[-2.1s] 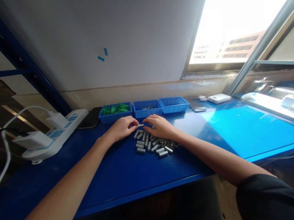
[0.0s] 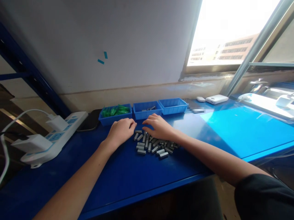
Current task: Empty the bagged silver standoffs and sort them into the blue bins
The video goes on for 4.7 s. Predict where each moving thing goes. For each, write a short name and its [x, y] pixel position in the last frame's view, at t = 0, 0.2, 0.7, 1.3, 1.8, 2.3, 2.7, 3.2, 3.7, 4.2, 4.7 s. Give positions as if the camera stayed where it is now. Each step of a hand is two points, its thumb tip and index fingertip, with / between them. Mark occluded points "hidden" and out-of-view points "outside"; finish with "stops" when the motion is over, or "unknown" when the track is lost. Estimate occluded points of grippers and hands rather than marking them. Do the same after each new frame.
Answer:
silver hex standoff: [136, 136] [136, 136] [132, 130] [142, 124] hidden hidden hidden hidden hidden hidden hidden
silver hex standoff: [140, 137] [140, 137] [140, 137] [140, 137] [136, 131] [142, 123] hidden hidden hidden hidden hidden
silver hex standoff: hidden hidden hidden hidden hidden hidden [145, 133] [146, 112] hidden hidden hidden
left hand: [135, 124]/[134, 127] [133, 124]/[129, 131] [133, 128]/[129, 131] [142, 125]/[140, 126] [137, 128]/[132, 132] [141, 122]/[140, 126] [142, 133]/[142, 132] [144, 130]/[142, 126] [140, 130]/[139, 129] [143, 119]/[142, 116] [142, 132]/[142, 133]
right hand: [142, 128]/[142, 125] [137, 132]/[140, 130] [154, 105]/[155, 102] [143, 127]/[142, 125] [152, 114]/[152, 111] [142, 126]/[141, 124] [153, 113]/[153, 111] [147, 114]/[147, 112] [142, 127]/[142, 124] [144, 117]/[143, 110] [148, 134]/[147, 131]

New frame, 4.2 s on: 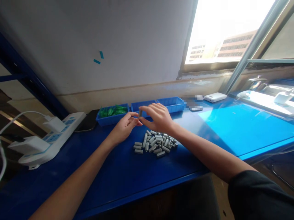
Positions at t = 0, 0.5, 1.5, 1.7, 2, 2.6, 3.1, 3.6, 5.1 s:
silver hex standoff: hidden hidden [138, 125] [137, 125] [147, 108] hidden hidden hidden hidden
left hand: [139, 119]/[139, 116] [139, 131]/[140, 132] [139, 124]/[139, 127] [137, 123]/[137, 129] [140, 127]/[141, 126] [140, 133]/[143, 130] [140, 133]/[143, 128] [139, 133]/[142, 129] [129, 127]/[133, 124]
right hand: [140, 116]/[140, 109] [146, 133]/[145, 130] [140, 127]/[137, 125] [138, 127]/[137, 126] [146, 110]/[143, 107] [149, 137]/[146, 134] [143, 141]/[144, 141] [144, 141]/[139, 141] [139, 136]/[137, 136]

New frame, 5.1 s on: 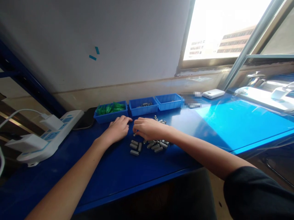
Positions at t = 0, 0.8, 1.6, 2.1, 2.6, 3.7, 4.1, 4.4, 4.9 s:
small silver screw: hidden hidden hidden hidden hidden [149, 124] [148, 124] [148, 105] hidden
left hand: [128, 125]/[131, 121] [140, 129]/[146, 126] stops
right hand: [137, 133]/[136, 133] [156, 117]/[154, 119] [149, 125]/[150, 122] [145, 125]/[146, 123] [155, 114]/[155, 111] [155, 121]/[150, 122] [151, 126]/[146, 125] [152, 108]/[148, 108] [150, 123]/[148, 121]

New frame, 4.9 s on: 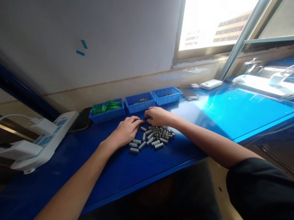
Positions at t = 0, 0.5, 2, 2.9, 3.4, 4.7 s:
left hand: [139, 126]/[145, 122] [139, 126]/[145, 123] [141, 123]/[146, 122] [145, 114]/[141, 115] [146, 113]/[142, 108] [143, 128]/[145, 128]
right hand: [148, 119]/[146, 117] [168, 76]/[161, 76] [151, 99]/[149, 101] [145, 118]/[145, 116] [148, 115]/[143, 112] [153, 108]/[151, 104]

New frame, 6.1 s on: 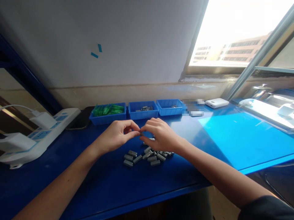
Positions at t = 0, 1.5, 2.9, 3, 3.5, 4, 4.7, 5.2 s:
small silver screw: hidden hidden hidden hidden hidden hidden [160, 130] [180, 93]
left hand: [141, 133]/[139, 134] [147, 142]/[151, 139] unknown
right hand: [140, 137]/[140, 133] [159, 108]/[159, 103] [159, 125]/[158, 127] [162, 113]/[160, 113] [156, 129]/[153, 127] [152, 138]/[151, 140] [165, 132]/[159, 130] [176, 100]/[177, 96]

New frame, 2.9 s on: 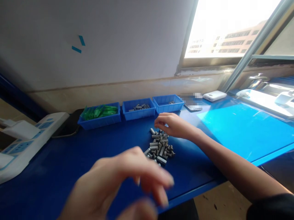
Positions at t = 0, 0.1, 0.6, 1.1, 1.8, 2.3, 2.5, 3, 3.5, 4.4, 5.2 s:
small silver screw: hidden hidden hidden hidden [159, 130] [179, 88] hidden hidden hidden hidden hidden
small silver screw: hidden hidden hidden hidden hidden hidden hidden hidden hidden [155, 136] [185, 83]
right hand: [158, 125]/[157, 127] [161, 112]/[158, 112] [155, 130]/[152, 127] [151, 140]/[150, 142] [165, 132]/[158, 130] [175, 96]/[175, 91] [166, 117]/[164, 112] [160, 116]/[161, 113] [161, 136]/[158, 136] [159, 135]/[156, 138] [180, 92]/[173, 87]

